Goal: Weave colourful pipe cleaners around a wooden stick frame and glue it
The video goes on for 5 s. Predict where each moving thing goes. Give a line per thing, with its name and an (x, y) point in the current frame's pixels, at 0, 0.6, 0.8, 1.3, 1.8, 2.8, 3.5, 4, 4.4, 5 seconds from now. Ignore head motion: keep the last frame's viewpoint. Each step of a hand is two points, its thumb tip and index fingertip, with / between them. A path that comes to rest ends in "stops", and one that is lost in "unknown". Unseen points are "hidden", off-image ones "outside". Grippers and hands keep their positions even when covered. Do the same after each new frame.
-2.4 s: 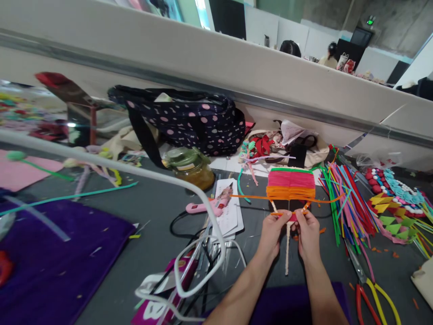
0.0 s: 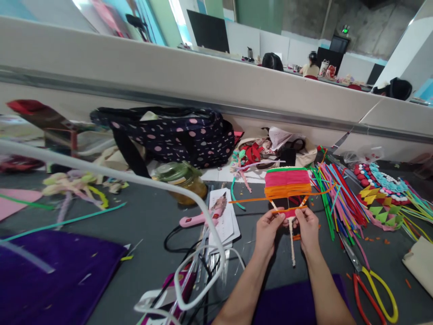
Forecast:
wooden stick frame woven with pipe cleaners: (288, 196) (283, 198) (281, 200) (278, 202) (283, 202) (278, 198) (289, 203) (280, 199) (280, 199) (277, 198)
short orange pipe cleaner piece: (288, 210) (285, 213) (284, 214) (280, 217) (282, 217) (283, 213) (291, 218) (282, 214) stops
left hand: (286, 215)/(283, 209) (283, 213)/(283, 216) (283, 213)/(286, 216) (285, 215)/(284, 217) (288, 217)/(287, 221) (284, 214)/(283, 217) (293, 219)/(291, 222) (286, 214)/(285, 218) stops
right hand: (297, 209)/(296, 216) (295, 212)/(293, 217) (291, 213)/(290, 218) (296, 211)/(291, 216) (297, 214)/(295, 221) (303, 208)/(301, 208) (309, 203)/(308, 210) (296, 213)/(294, 219) (296, 214)/(294, 221) (304, 212)/(300, 211)

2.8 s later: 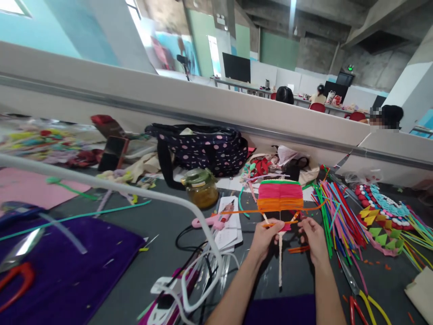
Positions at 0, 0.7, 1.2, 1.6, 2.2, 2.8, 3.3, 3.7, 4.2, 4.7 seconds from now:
wooden stick frame woven with pipe cleaners: (280, 209) (290, 214) (282, 209) (283, 209) (279, 208) (274, 207) (276, 208) (286, 213) (289, 218) (292, 220)
short orange pipe cleaner piece: (284, 223) (291, 228) (283, 224) (284, 223) (283, 223) (279, 221) (278, 223) (287, 230) (291, 233) (295, 234)
left hand: (285, 223)/(283, 227) (293, 228)/(290, 232) (286, 223)/(285, 227) (286, 223)/(286, 229) (285, 223)/(285, 226) (280, 222)/(281, 223) (282, 223)/(283, 225) (289, 229)/(291, 230) (291, 231)/(296, 234) (294, 233)/(298, 236)
right hand: (302, 220)/(301, 220) (309, 215)/(308, 223) (296, 223)/(293, 230) (296, 224)/(293, 231) (303, 222)/(299, 222) (291, 230)/(290, 223) (287, 229)/(286, 222) (212, 233)/(216, 225) (219, 233)/(226, 217) (216, 231)/(222, 222)

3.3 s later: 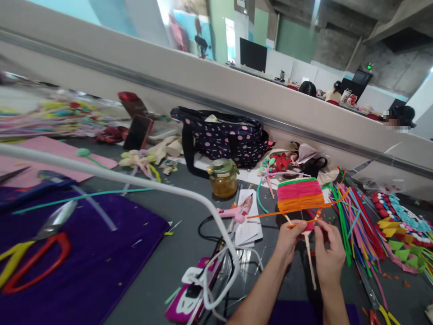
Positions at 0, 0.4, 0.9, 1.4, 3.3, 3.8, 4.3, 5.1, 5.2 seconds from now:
wooden stick frame woven with pipe cleaners: (301, 208) (308, 213) (310, 218) (312, 220) hidden hidden (295, 205) (290, 203) (289, 202)
pink hot glue gun: (237, 211) (237, 211) (237, 213) (234, 216) (293, 190) (270, 211) (349, 241) (336, 248) (335, 247)
short orange pipe cleaner piece: (303, 223) (308, 230) (312, 234) (315, 235) hidden hidden (299, 218) (295, 216) (294, 215)
left hand: (307, 224)/(306, 225) (312, 230)/(312, 230) (314, 233)/(316, 235) (316, 234)/(316, 237) unknown
right hand: (316, 231)/(314, 223) (237, 225)/(241, 217) (241, 224)/(247, 208) (238, 222)/(243, 214) (306, 208)/(313, 207) (284, 208)/(278, 210) (367, 250)/(338, 230) (329, 249)/(322, 246) (327, 248)/(320, 246)

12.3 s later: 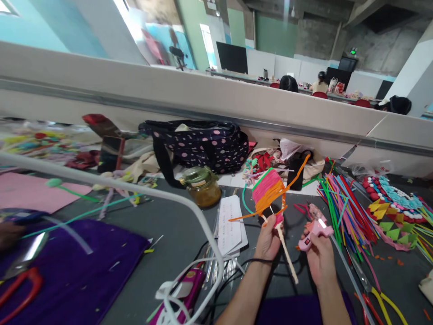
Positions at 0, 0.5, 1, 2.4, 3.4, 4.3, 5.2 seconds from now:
wooden stick frame woven with pipe cleaners: (271, 202) (272, 203) (298, 218) (297, 215) stops
pink hot glue gun: (316, 229) (341, 260) (228, 228) (227, 220) stops
short orange pipe cleaner piece: (275, 215) (276, 214) (301, 233) stops
left hand: (277, 215)/(278, 218) (276, 213)/(277, 217) (300, 234)/(302, 236) (302, 234)/(298, 234) (307, 233)/(305, 239) stops
right hand: (313, 233)/(313, 224) (323, 274)/(335, 237) (218, 235)/(229, 220) (306, 246)/(308, 238) (314, 237)/(311, 237) (315, 235)/(311, 237) (312, 238)/(311, 236)

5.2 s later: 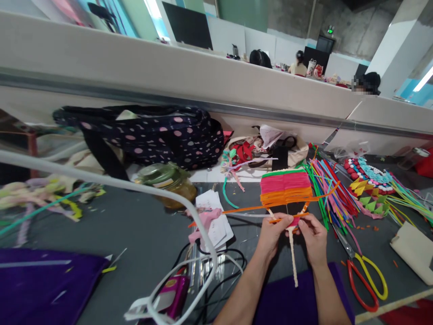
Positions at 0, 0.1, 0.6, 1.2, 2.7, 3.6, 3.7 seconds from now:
right hand: (300, 223)/(298, 221) (300, 223)/(299, 221) (305, 219)/(305, 217) (306, 217)/(305, 220) (308, 218)/(309, 217) stops

